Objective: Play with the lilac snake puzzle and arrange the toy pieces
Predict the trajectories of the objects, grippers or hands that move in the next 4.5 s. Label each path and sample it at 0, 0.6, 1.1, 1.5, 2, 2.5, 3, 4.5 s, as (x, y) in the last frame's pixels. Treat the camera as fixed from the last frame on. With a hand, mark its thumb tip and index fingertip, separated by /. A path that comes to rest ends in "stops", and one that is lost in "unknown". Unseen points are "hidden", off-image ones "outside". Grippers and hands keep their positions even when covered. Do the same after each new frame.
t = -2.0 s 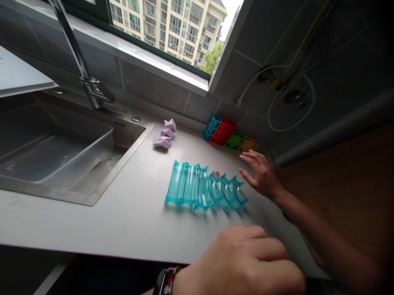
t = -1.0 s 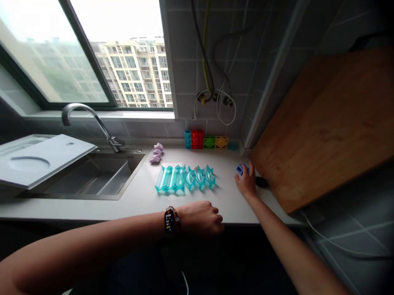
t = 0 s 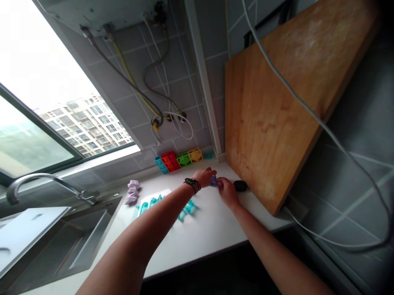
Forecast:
small blue-purple toy block: (213, 180) (160, 152) (154, 152) (149, 162) (152, 163) stops
row of translucent teal track pieces: (182, 211) (182, 211) (182, 211) (182, 211) (182, 211) (182, 211) (165, 213) (179, 204)
left hand: (215, 181)/(215, 175) (161, 153)/(159, 151) (154, 153)/(153, 151) (148, 161)/(147, 160) (152, 161)/(148, 159) (139, 233)/(141, 224) (172, 233)/(177, 231) (156, 201)/(153, 197)
right hand: (221, 184)/(215, 180) (217, 187)/(213, 186) (217, 187)/(213, 186) (217, 187)/(214, 187) (217, 187)/(214, 187) (215, 189)/(212, 189) (188, 201)/(192, 203) (196, 179)/(202, 187)

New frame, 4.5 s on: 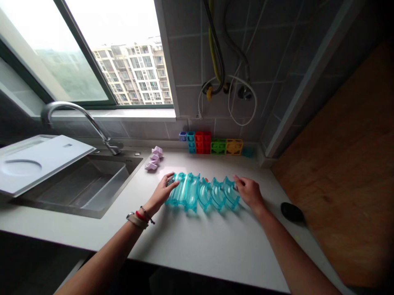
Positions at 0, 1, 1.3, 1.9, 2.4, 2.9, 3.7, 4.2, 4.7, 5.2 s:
lilac snake puzzle: (154, 159) (148, 165) (162, 222) outside outside outside outside outside outside outside
row of translucent teal track pieces: (202, 193) (210, 190) stops
left hand: (180, 181)/(176, 174) (151, 173)/(146, 159) (139, 233)/(163, 225) unknown
right hand: (235, 176)/(237, 188) (252, 170)/(248, 182) (233, 197)/(230, 203) outside unknown

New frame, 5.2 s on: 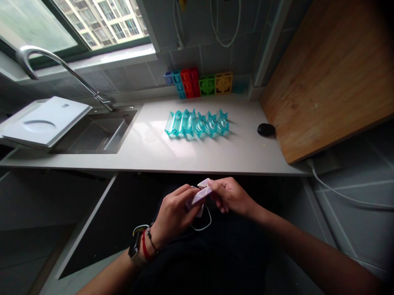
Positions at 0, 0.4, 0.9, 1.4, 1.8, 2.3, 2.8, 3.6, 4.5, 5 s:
lilac snake puzzle: (201, 195) (202, 194) (213, 207) (199, 185) (199, 189) (199, 189) (183, 222) (211, 194) (202, 188) (213, 182)
left hand: (202, 202)/(205, 196) (203, 199)/(205, 195) (209, 194)/(208, 194) (198, 190)/(200, 183) (199, 193)/(203, 180) (199, 195)/(204, 185) (194, 195)/(192, 209) (203, 185)/(211, 180) (206, 185)/(204, 175) (205, 196)/(205, 179)
right hand: (207, 182)/(213, 202) (214, 175)/(208, 185) (211, 186)/(205, 179) (208, 182)/(210, 190) (204, 189)/(207, 193) (203, 185)/(203, 193) (208, 200)/(199, 196) (214, 188)/(211, 176) (207, 192)/(208, 182) (212, 185)/(211, 191)

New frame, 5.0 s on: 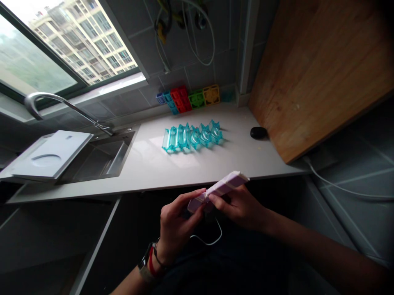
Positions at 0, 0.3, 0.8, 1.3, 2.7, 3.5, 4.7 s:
lilac snake puzzle: (212, 195) (212, 194) (210, 194) (218, 204) (217, 198) (233, 195) (248, 186)
left hand: (206, 211)/(203, 193) (204, 214)/(201, 196) (206, 205)/(203, 199) (198, 199)/(198, 198) (210, 217)/(214, 197) (208, 206)/(211, 197) (214, 217)/(203, 189)
right hand: (211, 199)/(211, 204) (212, 197)/(220, 211) (211, 204)/(208, 197) (217, 214)/(209, 201) (221, 179)/(218, 197) (213, 205)/(209, 193) (214, 195)/(218, 181)

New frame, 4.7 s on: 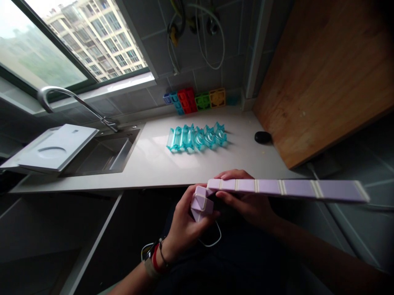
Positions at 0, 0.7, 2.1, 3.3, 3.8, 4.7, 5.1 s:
lilac snake puzzle: (252, 188) (255, 198) (237, 204) (246, 214) (251, 203) (242, 194) (235, 187)
left hand: (218, 216)/(207, 189) (213, 211)/(209, 193) (204, 198)/(203, 183) (204, 195)/(198, 186) (209, 206)/(210, 199) (190, 201)/(213, 193) (205, 208)/(208, 197)
right hand: (219, 194)/(223, 181) (218, 196)/(219, 188) (216, 204)/(219, 186) (217, 207)/(212, 190) (216, 216)/(209, 206) (234, 218)/(224, 197) (220, 205)/(215, 193)

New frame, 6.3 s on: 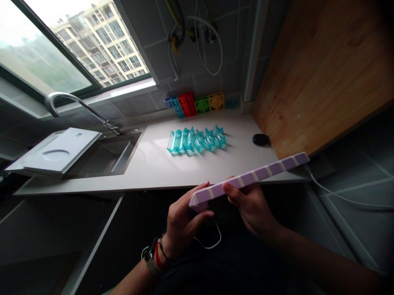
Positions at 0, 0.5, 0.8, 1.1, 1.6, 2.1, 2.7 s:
lilac snake puzzle: (237, 183) (238, 180) (235, 180) (239, 177) (248, 178) (242, 178) (235, 192)
left hand: (212, 215)/(206, 187) (209, 217)/(218, 222) (205, 220)/(212, 238) (205, 209)/(213, 212) (220, 235)/(216, 217) (212, 225)/(207, 198) (207, 241)/(209, 228)
right hand: (223, 187)/(227, 193) (228, 191)/(226, 193) (222, 205)/(217, 201) (225, 184)/(223, 187) (215, 201)/(213, 200) (216, 195)/(214, 195) (222, 213)/(216, 208)

